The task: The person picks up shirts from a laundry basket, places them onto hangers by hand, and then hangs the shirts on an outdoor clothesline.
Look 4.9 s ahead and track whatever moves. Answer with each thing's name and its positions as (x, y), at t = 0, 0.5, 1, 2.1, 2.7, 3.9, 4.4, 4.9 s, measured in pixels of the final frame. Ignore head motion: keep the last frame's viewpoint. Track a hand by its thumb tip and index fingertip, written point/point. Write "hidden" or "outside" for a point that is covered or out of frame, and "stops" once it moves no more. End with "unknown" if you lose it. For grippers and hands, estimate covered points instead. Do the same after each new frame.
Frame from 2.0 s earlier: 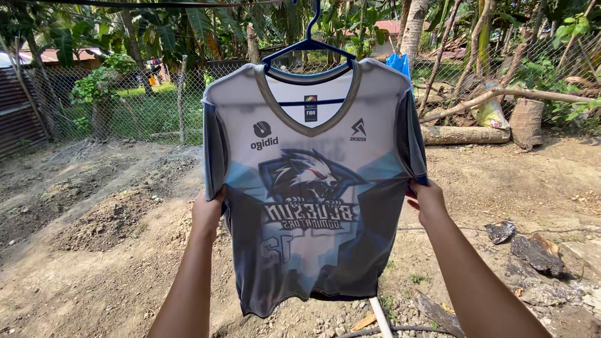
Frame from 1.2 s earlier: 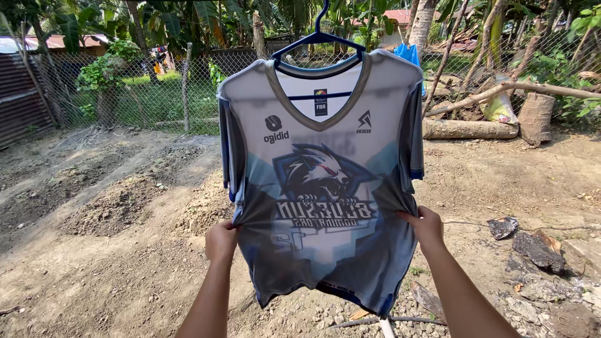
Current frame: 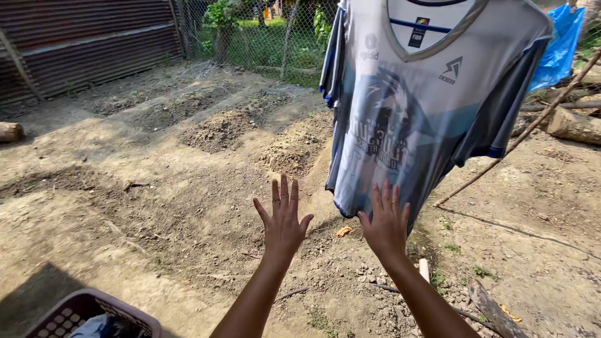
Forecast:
pink plastic hanger: hidden hidden hidden hidden hidden (74, 308) (97, 299) (63, 261)
left hand: (314, 214)/(294, 181) (218, 260)/(185, 231) (99, 333)/(38, 314) unknown
right hand: (360, 213)/(377, 184) (243, 247)/(246, 212) (108, 324)/(100, 281) outside outside (106, 302)/(103, 309) (114, 306)/(117, 304) (90, 279)/(87, 278)

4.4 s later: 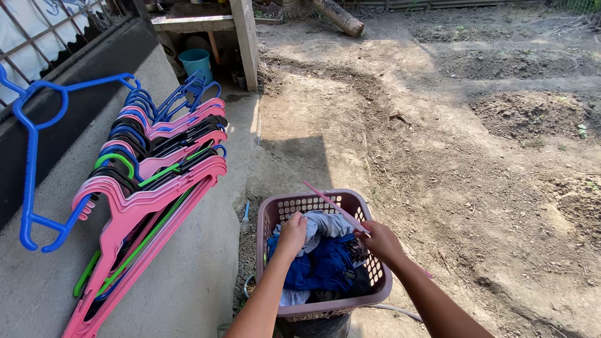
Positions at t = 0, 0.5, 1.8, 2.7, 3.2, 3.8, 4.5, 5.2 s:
gray V-neck shirt: (321, 228) (318, 216) (329, 249) (327, 222) (333, 185) (322, 222) (317, 235) (309, 255)
pink plastic hanger: (355, 224) (359, 179) (337, 184) (381, 129) (412, 117) (385, 175) (372, 179) (343, 189)
left hand: (306, 216)/(304, 217) (313, 169)/(313, 167) (308, 203)/(305, 193) (296, 194)/(301, 185) (304, 136)/(313, 125) (289, 172)/(280, 176) (264, 183)/(280, 167) (271, 195)/(290, 175)
right hand: (355, 234)/(356, 232) (357, 201)/(355, 197) (340, 200)/(345, 191) (371, 146)/(367, 149) (406, 129)/(400, 130) (383, 170)/(378, 180) (372, 186)/(373, 187) (348, 188)/(352, 178)

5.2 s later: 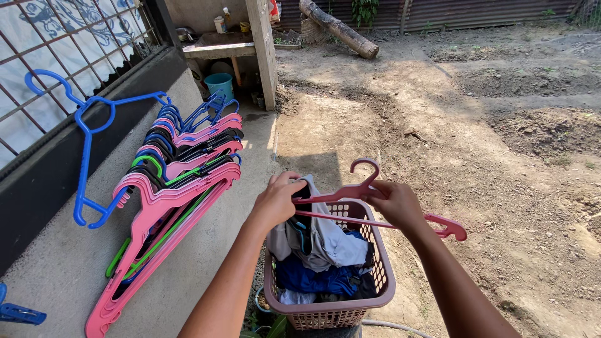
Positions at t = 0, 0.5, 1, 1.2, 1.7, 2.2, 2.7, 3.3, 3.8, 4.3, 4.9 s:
gray V-neck shirt: (317, 239) (315, 245) (309, 241) (313, 241) (308, 238) (315, 245) (330, 243) (337, 241) (331, 234) (332, 231) (323, 224)
pink plastic hanger: (355, 195) (339, 207) (349, 199) (338, 183) (333, 179) (324, 197) (333, 207) (343, 210) (330, 196) (319, 170) (319, 166)
left hand: (288, 202)/(306, 184) (329, 205)/(328, 200) (324, 209)/(312, 205) (315, 200)/(306, 197) (309, 200)/(302, 197) (297, 214)/(288, 212) (296, 223)/(297, 212) (302, 226)/(304, 217) (295, 210)/(292, 204) (284, 187)/(280, 184) (283, 181)/(281, 173)
right hand: (361, 196)/(365, 188) (341, 211)/(339, 208) (347, 202)/(350, 204) (358, 195)/(372, 187) (329, 244)/(336, 240) (379, 227)/(380, 223) (405, 214)/(405, 215) (412, 210)/(411, 213) (411, 202)/(412, 203) (398, 172)/(398, 168) (416, 164)/(418, 162)

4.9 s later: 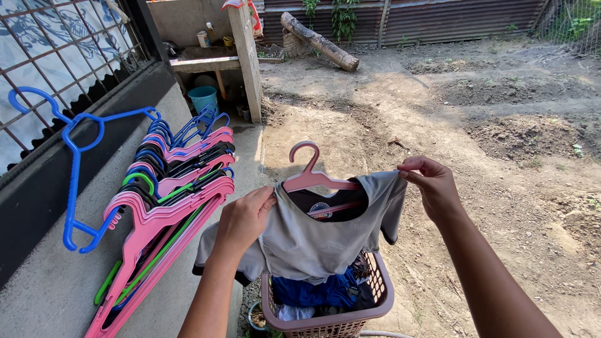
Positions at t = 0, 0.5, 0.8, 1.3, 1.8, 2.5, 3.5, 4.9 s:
gray V-neck shirt: (315, 239) (307, 237) (318, 240) (330, 239) (326, 237) (342, 233) (437, 261) outside
pink plastic hanger: (308, 181) (296, 176) (321, 180) (352, 169) (338, 163) (354, 159) (483, 182) outside
left hand: (272, 198)/(270, 190) (266, 198)/(262, 193) (286, 198)/(286, 188) (264, 216)/(260, 204) (276, 206)/(265, 196) (294, 193)/(292, 177) (386, 203)/(418, 184) outside
right hand: (401, 176)/(403, 173) (384, 183)/(383, 164) (348, 188)/(342, 176) (373, 171)/(374, 168) (362, 162)/(362, 156) (381, 165)/(380, 164) (522, 200)/(518, 196) outside

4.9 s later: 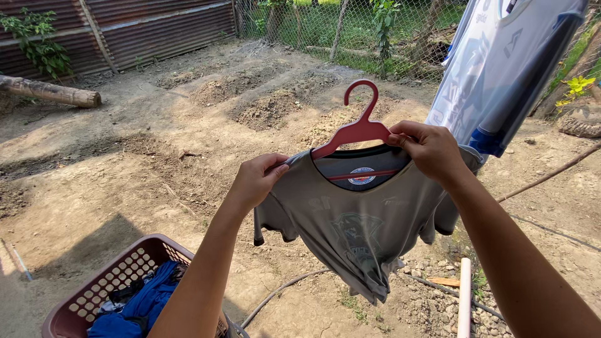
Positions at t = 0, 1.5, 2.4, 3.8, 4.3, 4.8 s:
gray V-neck shirt: (357, 225) (376, 211) (433, 139) (500, 41) (502, 45) (498, 59)
pink plastic hanger: (362, 132) (395, 113) outside outside outside outside
left hand: (288, 167)/(288, 158) (333, 140)/(323, 139) (400, 22)/(417, 1) outside outside outside
right hand: (396, 136)/(390, 132) (429, 126)/(430, 116) (523, 19)/(531, 18) outside outside outside

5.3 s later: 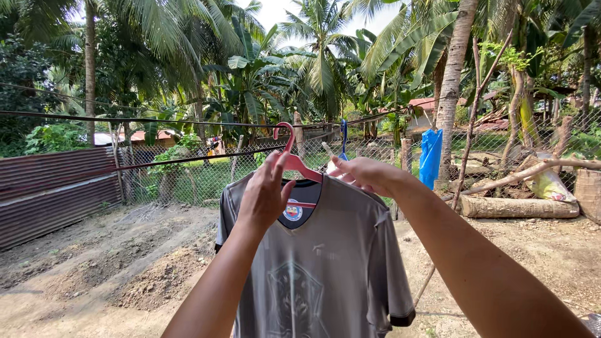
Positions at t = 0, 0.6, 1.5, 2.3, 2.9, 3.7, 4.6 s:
white and blue printed jersey: hidden (401, 253) (428, 304) (444, 293) (454, 287) stops
blue plastic hanger: (343, 155) (330, 166) (339, 172) (313, 181) stops
gray V-neck shirt: (310, 268) (312, 277) (328, 295) (313, 302) (321, 299) (314, 303) (310, 299)
pink plastic hanger: (291, 164) (296, 174) (315, 174) (305, 182) (312, 173) (305, 163) (306, 167)
left hand: (293, 183)/(284, 152) (321, 190)/(299, 155) (316, 191)/(312, 165) (257, 200)/(259, 197) (230, 243)/(230, 232) (216, 255)/(221, 245) (259, 318)/(255, 312)
right hand: (334, 162)/(335, 178) (364, 189)/(363, 183) (401, 171)/(405, 170) (383, 205)/(387, 202) (421, 238)/(420, 218) (437, 249)/(436, 238) (376, 313)/(385, 304)

